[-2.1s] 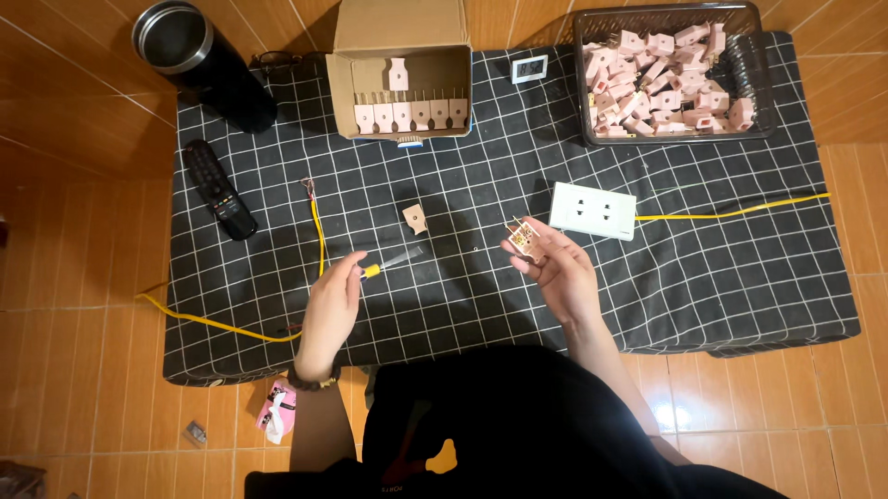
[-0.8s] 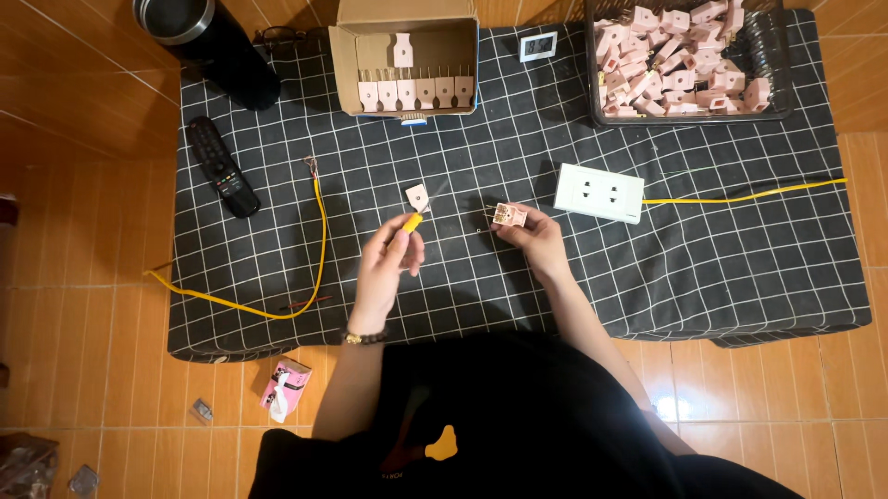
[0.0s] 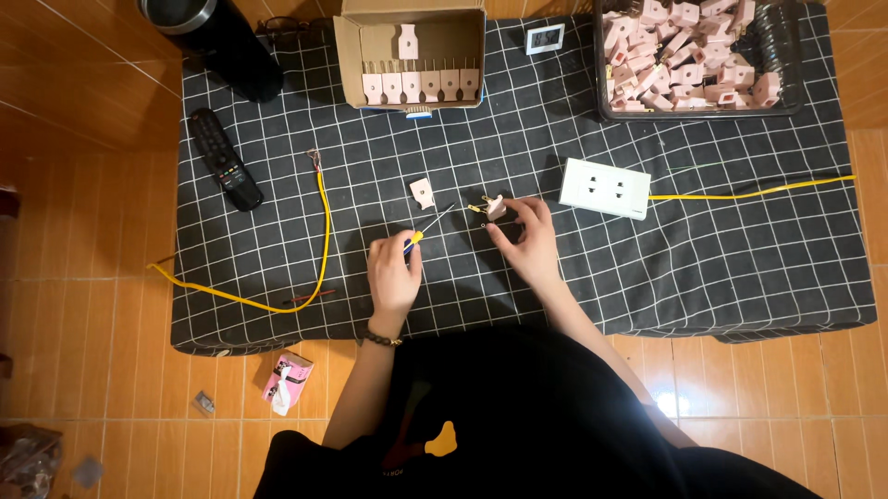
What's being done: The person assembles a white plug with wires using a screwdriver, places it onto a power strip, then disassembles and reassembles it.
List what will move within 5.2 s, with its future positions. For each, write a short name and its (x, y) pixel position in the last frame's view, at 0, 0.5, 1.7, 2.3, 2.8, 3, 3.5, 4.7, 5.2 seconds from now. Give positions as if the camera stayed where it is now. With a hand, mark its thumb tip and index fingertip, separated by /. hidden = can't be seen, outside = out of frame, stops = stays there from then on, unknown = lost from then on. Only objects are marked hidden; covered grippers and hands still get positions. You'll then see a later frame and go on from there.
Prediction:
yellow and blue screwdriver: (418, 236) (407, 242) (407, 242) (407, 242) (407, 242) (407, 242) (421, 245) (497, 255) (505, 253)
open pale pink plug body: (495, 207) (483, 202) (533, 229) (527, 244) (523, 243) (530, 237) (533, 239) stops
brass plug pin: (475, 208) hidden (499, 218) (509, 237) (509, 236) (514, 230) stops
left hand: (418, 245)/(413, 232) (455, 229)/(458, 220) (488, 223)/(492, 219) (492, 242)/(506, 244) (485, 239)/(492, 223) (412, 252)/(412, 211) (409, 260)/(417, 243) (485, 273)/(510, 264) (521, 278)/(507, 247)
right hand: (489, 226)/(506, 203) (474, 214)/(486, 189) (527, 238)/(527, 209) (513, 257)/(520, 224) (510, 240)/(513, 223) (517, 235)/(520, 217) (522, 237)/(525, 218) (516, 245)/(520, 226) (520, 244)/(520, 229)

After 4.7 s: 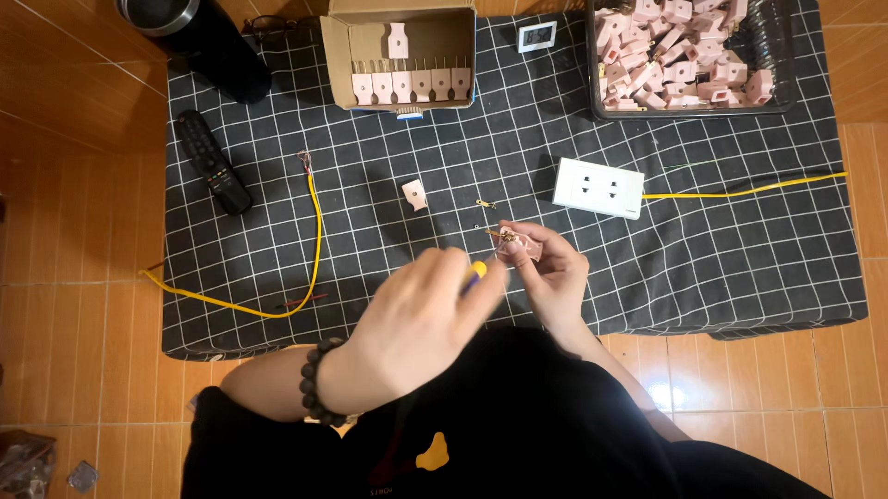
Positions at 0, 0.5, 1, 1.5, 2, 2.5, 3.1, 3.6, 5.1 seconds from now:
yellow and blue screwdriver: (479, 269) (488, 263) (484, 267) (480, 272) (470, 269) (462, 268) (469, 291) hidden (431, 320)
open pale pink plug body: (519, 244) (525, 244) (525, 246) (524, 242) (510, 249) (524, 249) (545, 249) (535, 254) (526, 244)
left hand: (477, 275)/(503, 265) (514, 279)/(500, 247) (490, 277)/(535, 276) (467, 260)/(524, 248) (476, 267)/(523, 255) (435, 271)/(473, 250) (443, 277)/(464, 279) (420, 315)/(452, 235) (444, 292)/(451, 277)
right hand: (510, 244)/(514, 224) (514, 243)/(514, 227) (515, 245)/(515, 228) (556, 234)/(519, 223) (548, 234)/(504, 229) (499, 262)/(518, 227) (495, 301)/(542, 252) (513, 259)/(522, 252) (521, 244)/(522, 212)

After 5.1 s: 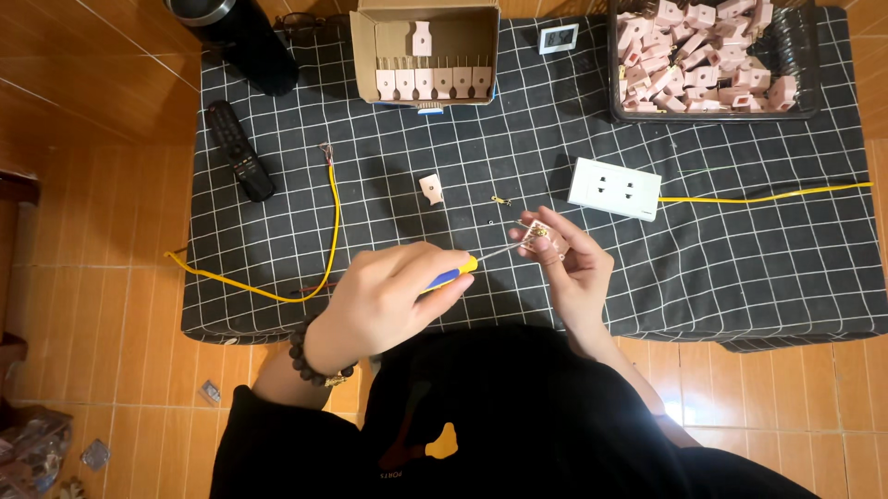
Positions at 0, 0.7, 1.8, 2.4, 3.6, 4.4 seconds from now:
yellow and blue screwdriver: (468, 265) (477, 270) (484, 261) (483, 272) (495, 299) (458, 217)
open pale pink plug body: (542, 238) (537, 239) (530, 243) (532, 247) (530, 249) (574, 228)
brass plug pin: (533, 229) (527, 230) (521, 232) (521, 236) (523, 239) (567, 219)
left hand: (462, 278)/(470, 263) (476, 282)/(488, 277) (473, 276)/(479, 272) (476, 287)/(483, 282) (509, 283)/(550, 278) (468, 211)/(446, 202)
right hand: (538, 239)/(540, 208) (531, 241)/(531, 212) (532, 237)/(525, 218) (529, 241)/(526, 222) (528, 243)/(527, 228) (580, 223)/(575, 205)

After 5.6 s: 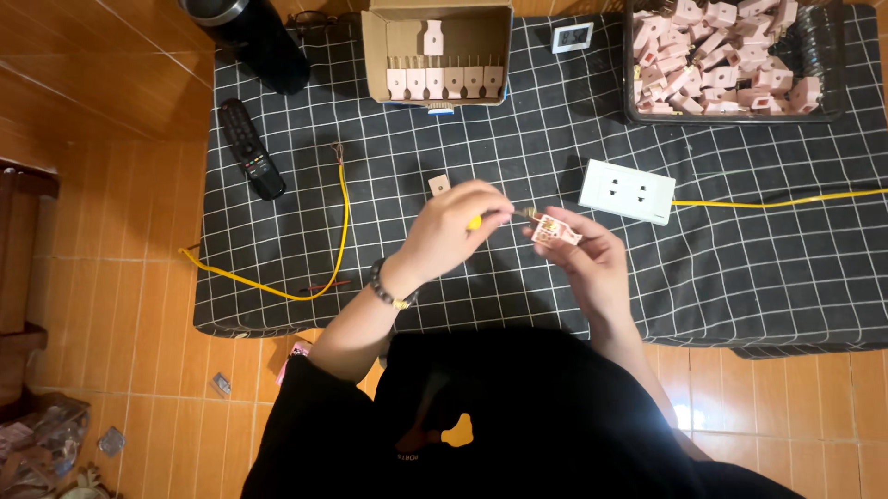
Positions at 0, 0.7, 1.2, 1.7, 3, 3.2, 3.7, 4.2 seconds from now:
yellow and blue screwdriver: (473, 222) (420, 226) (415, 225) (415, 224) (431, 233) (409, 239) (474, 277) (487, 282)
open pale pink plug body: (556, 231) (548, 248) (545, 250) (546, 251) (557, 247) stops
brass plug pin: (545, 223) (532, 239) (529, 241) (530, 243) (544, 236) stops
brass plug pin: (526, 213) (532, 250) (531, 251) (531, 253) (538, 248) stops
left hand: (508, 218)/(512, 213) (516, 246)/(516, 252) (519, 247)/(512, 252) (517, 248)/(508, 256) (441, 240)/(443, 232) (418, 250)/(407, 247) (475, 290)/(492, 275) (493, 297)/(491, 277)
right hand: (549, 241)/(548, 210) (536, 258)/(537, 222) (534, 259)/(534, 225) (534, 262)/(535, 228) (544, 250)/(548, 224) stops

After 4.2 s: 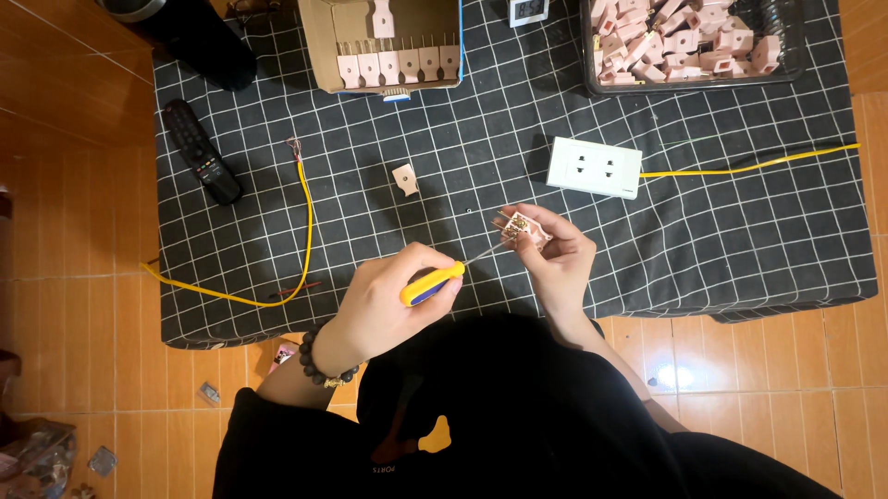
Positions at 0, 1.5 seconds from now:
left hand: (458, 286)/(455, 266) (485, 282)/(470, 277)

